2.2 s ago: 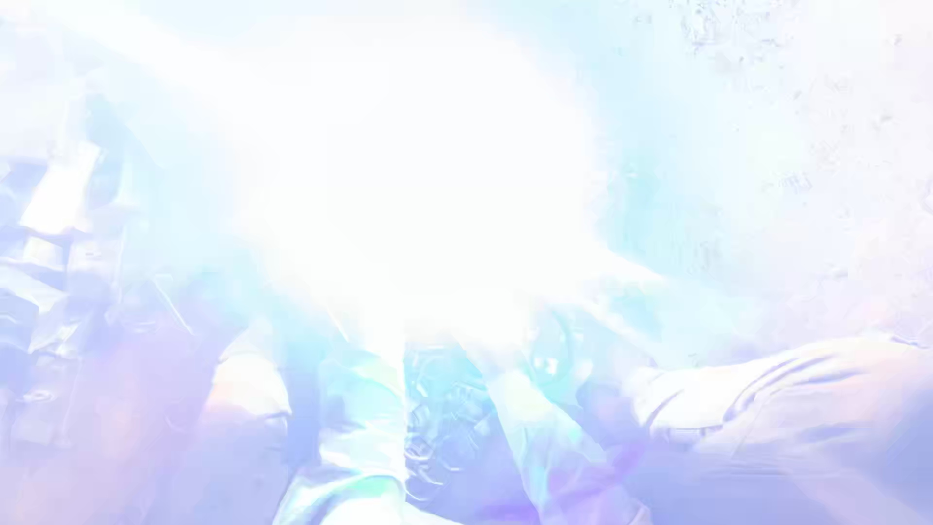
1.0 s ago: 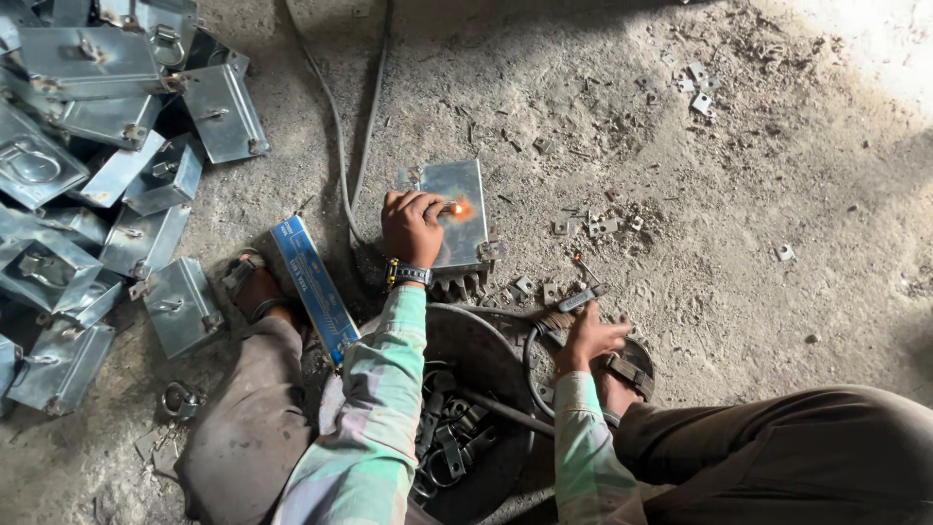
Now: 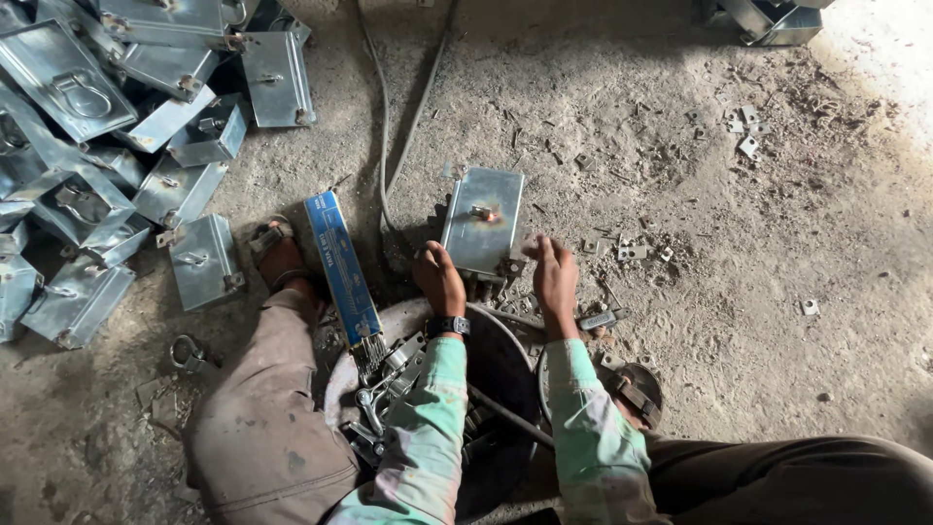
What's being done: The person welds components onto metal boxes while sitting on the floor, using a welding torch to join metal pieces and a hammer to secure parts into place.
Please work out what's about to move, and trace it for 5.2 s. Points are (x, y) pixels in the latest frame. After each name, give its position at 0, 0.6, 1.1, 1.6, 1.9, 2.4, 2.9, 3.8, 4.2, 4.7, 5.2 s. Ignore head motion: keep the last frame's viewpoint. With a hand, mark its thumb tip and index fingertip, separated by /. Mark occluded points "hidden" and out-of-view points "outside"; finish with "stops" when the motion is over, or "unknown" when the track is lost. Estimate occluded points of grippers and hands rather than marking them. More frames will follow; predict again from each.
galvanized metal box: (483, 222) (451, 225) (469, 199) (459, 196) (470, 237) (466, 249) (483, 205) (482, 195) (483, 198) (493, 239) (489, 240)
ball-peen hammer: (503, 413) (503, 413) (503, 413) (503, 413) (503, 413) (488, 387) (537, 289) (581, 303) (579, 299) (543, 275) (458, 264)
left hand: (439, 243)/(438, 250) (416, 206)/(389, 202) (393, 166)/(409, 168) (419, 146)/(383, 123) (481, 176)/(450, 145) (474, 212)/(434, 158) (488, 191)/(450, 164) (408, 177)/(426, 180) (410, 179)/(433, 179) (475, 260)/(453, 281) (482, 261)/(463, 283)
right hand: (542, 241)/(533, 243) (480, 276)/(463, 293) (430, 416)/(441, 409) (448, 407)/(452, 399) (446, 394)/(454, 387) (490, 386)/(498, 371) (561, 286)/(573, 267) (585, 298)/(596, 287) (583, 304)/(598, 294) (562, 286)/(575, 256) (508, 272)/(505, 242)

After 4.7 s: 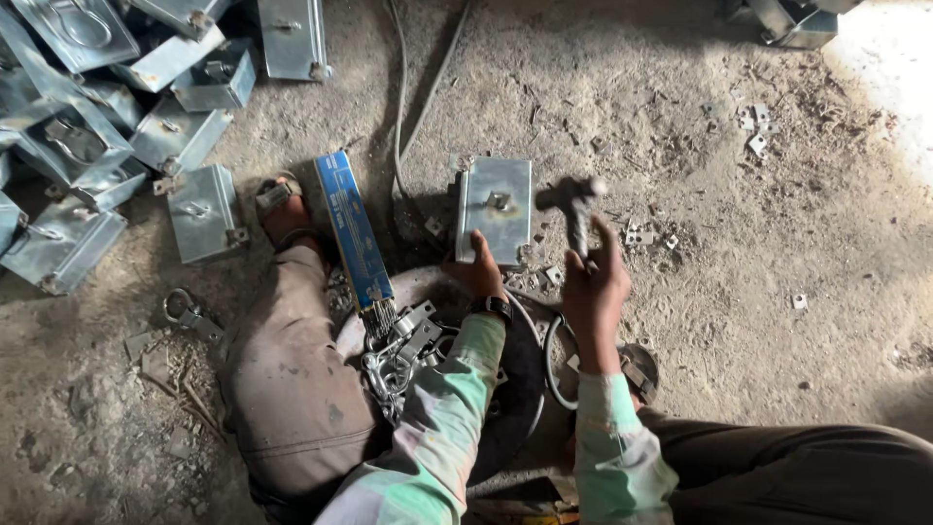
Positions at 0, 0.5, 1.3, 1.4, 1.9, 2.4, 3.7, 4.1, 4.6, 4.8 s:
galvanized metal box: (494, 210) (490, 211) (496, 207) (493, 207) (491, 208) (472, 176) (425, 235) (449, 227) stops
ball-peen hammer: (577, 230) (514, 204) (529, 200) (514, 206) (616, 232) (564, 282) (484, 393) stops
welding electrode holder: (590, 304) (590, 304) (590, 304) (590, 304) (590, 304) hidden (574, 310) (569, 311) (514, 273) (513, 267)
left hand: (475, 229)/(448, 250) (482, 231)/(458, 253) (481, 229)/(458, 251) (481, 228)/(457, 251) (465, 220)/(445, 244) (436, 190)/(431, 201) (379, 201)/(394, 209) (391, 199)/(397, 206) (391, 192)/(397, 193) (391, 191)/(400, 194)
right hand: (572, 256)/(587, 227) (525, 234)/(526, 204) (532, 234)/(533, 217) (519, 238)/(518, 212) (607, 251)/(620, 233) (555, 291)/(561, 276) (558, 297)/(555, 309) (578, 301)/(569, 298) (479, 305)/(518, 285) (469, 291)/(518, 268)

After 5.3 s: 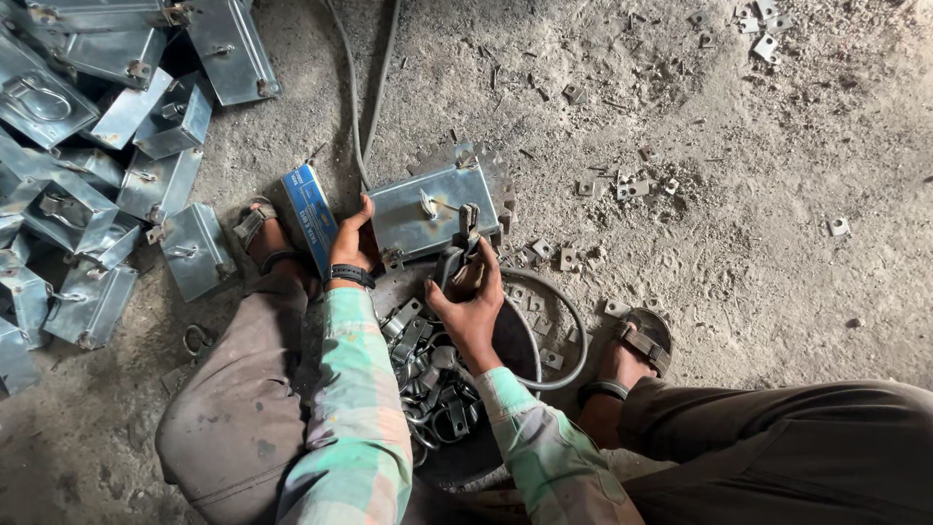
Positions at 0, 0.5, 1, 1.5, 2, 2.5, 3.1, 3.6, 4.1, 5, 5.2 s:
galvanized metal box: (432, 213) (433, 212) (426, 205) (426, 209) (426, 213) (429, 215) (432, 212) (452, 194) (463, 182) (472, 182) (478, 180)
welding electrode holder: (465, 254) (473, 255) (480, 263) (486, 252) (491, 249) (490, 246) (530, 240) (483, 246) (328, 271) (290, 282) (272, 287)
left hand: (366, 198)/(380, 198) (367, 200)/(377, 197) (366, 198)/(371, 195) (368, 199)/(375, 197) (369, 202)/(373, 197) (371, 199)/(379, 198) (374, 196)/(387, 194) (388, 167)/(390, 169) (433, 153)/(416, 169) (440, 156)/(417, 163) (444, 156)/(428, 166)
right hand: (430, 284)/(483, 239) (434, 284)/(485, 240) (435, 285)/(485, 240) (438, 282)/(487, 236) (447, 278)/(490, 236) (445, 277)/(492, 234) (474, 259)/(523, 232) (491, 265)/(543, 217) (487, 263)/(522, 217) (493, 258)/(505, 209) (485, 262)/(497, 214)

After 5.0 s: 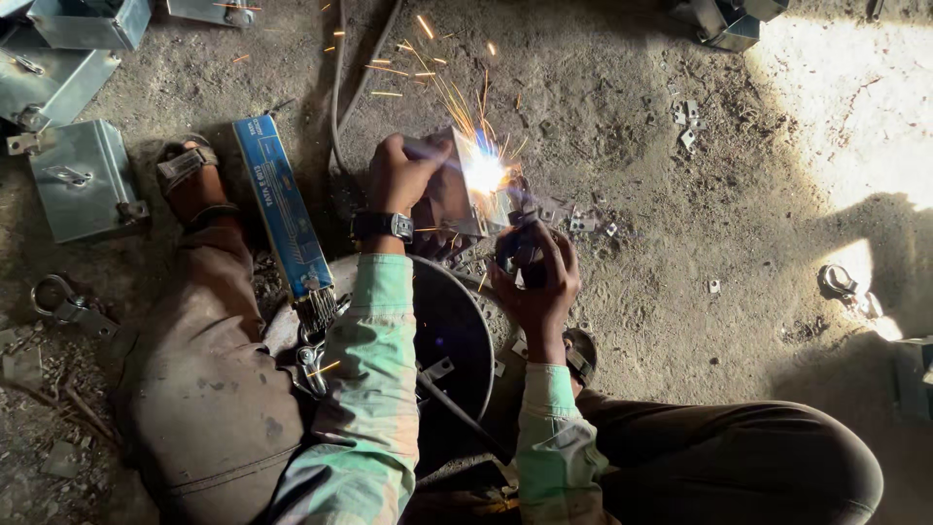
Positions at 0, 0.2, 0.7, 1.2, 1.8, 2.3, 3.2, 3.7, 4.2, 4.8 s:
galvanized metal box: (469, 184) (474, 184) (471, 180) (472, 178) (470, 178) (458, 181) (456, 180) (459, 179) (448, 178) (401, 100)
welding electrode holder: (522, 241) (523, 241) (526, 227) (521, 240) (520, 240) (513, 231) (506, 233) (507, 233) (618, 225) (644, 233)
left hand: (449, 148)/(413, 147) (452, 150)/(422, 154) (448, 146)/(424, 153) (453, 145)/(430, 151) (448, 144)/(425, 156) (415, 148)/(400, 156) (419, 147)/(407, 153) (415, 155)/(400, 151) (417, 144)/(391, 147) (361, 64)/(365, 57)
right hand: (505, 262)/(538, 219) (499, 264)/(535, 222) (501, 260)/(545, 221) (503, 260)/(539, 217) (498, 260)/(533, 218) (496, 262)/(529, 217) (484, 263)/(521, 218) (488, 264)/(520, 219) (582, 238)/(639, 224) (605, 235)/(651, 235)

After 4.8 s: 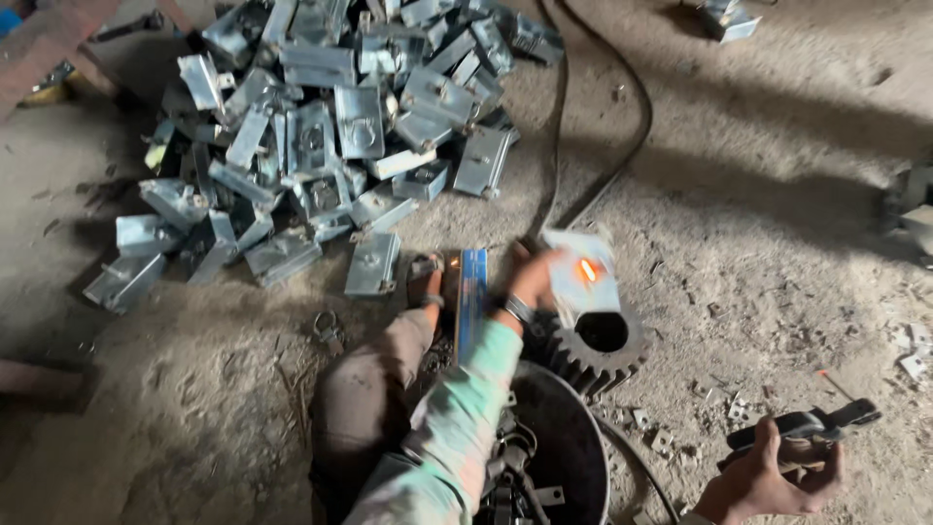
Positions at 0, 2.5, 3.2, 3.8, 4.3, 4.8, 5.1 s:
welding electrode holder: (805, 430) (659, 461) stops
metal ring latch: hidden hidden hidden hidden hidden (581, 340) (634, 327)
left hand: (561, 245)/(563, 242) (485, 221)/(481, 222) (500, 208)/(485, 203) (512, 223)/(494, 217) (530, 257)/(514, 246) (590, 309)/(575, 317) (631, 288)/(625, 305)

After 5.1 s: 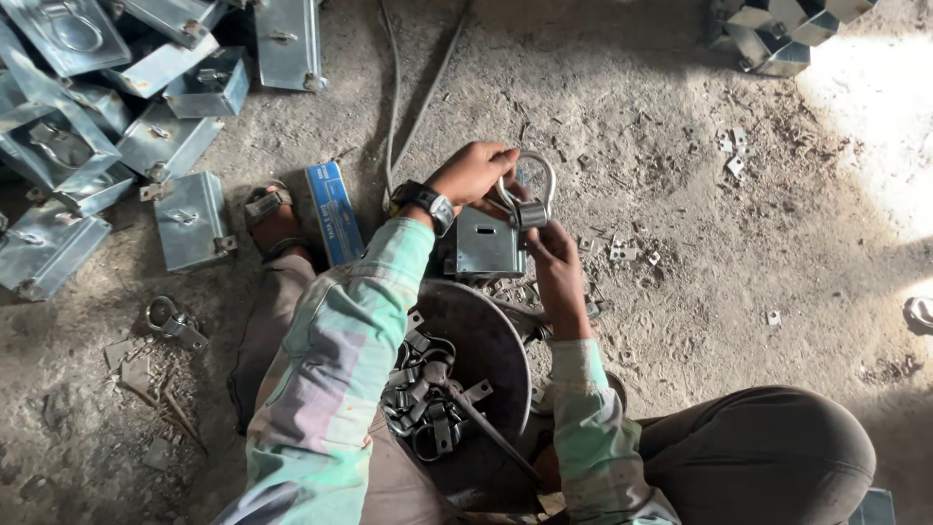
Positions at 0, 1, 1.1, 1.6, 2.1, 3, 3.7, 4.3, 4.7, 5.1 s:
galvanized metal box: (490, 241) (490, 241) (490, 241) (490, 241) (496, 217) (486, 208) (483, 205) (462, 158) (493, 171) (461, 232)
ball-peen hammer: (483, 423) (460, 406) (459, 404) (492, 353) (573, 256) (524, 223) (524, 237) (592, 243) (481, 337) hidden
metal ring latch: (528, 195) (493, 196) (493, 193) (474, 196) (485, 225) (487, 222) (479, 228) (497, 190) (512, 156) (465, 212)
left hand: (514, 153)/(513, 173) (489, 172)/(486, 177) (492, 179)/(492, 180) (477, 247)/(478, 229) (495, 258)/(489, 250) (515, 281)/(483, 248) (507, 285)/(485, 248) (465, 195)/(448, 183) (444, 188)/(438, 186) (433, 252)/(431, 248)
right hand: (526, 230)/(522, 219) (448, 422)/(466, 404) (451, 426)/(463, 405) (498, 389)/(506, 378) (565, 295)/(572, 277) (524, 270)/(532, 231) (526, 281)/(530, 254) (575, 278)/(591, 257) (473, 369)/(483, 351) (457, 395)/(463, 380)

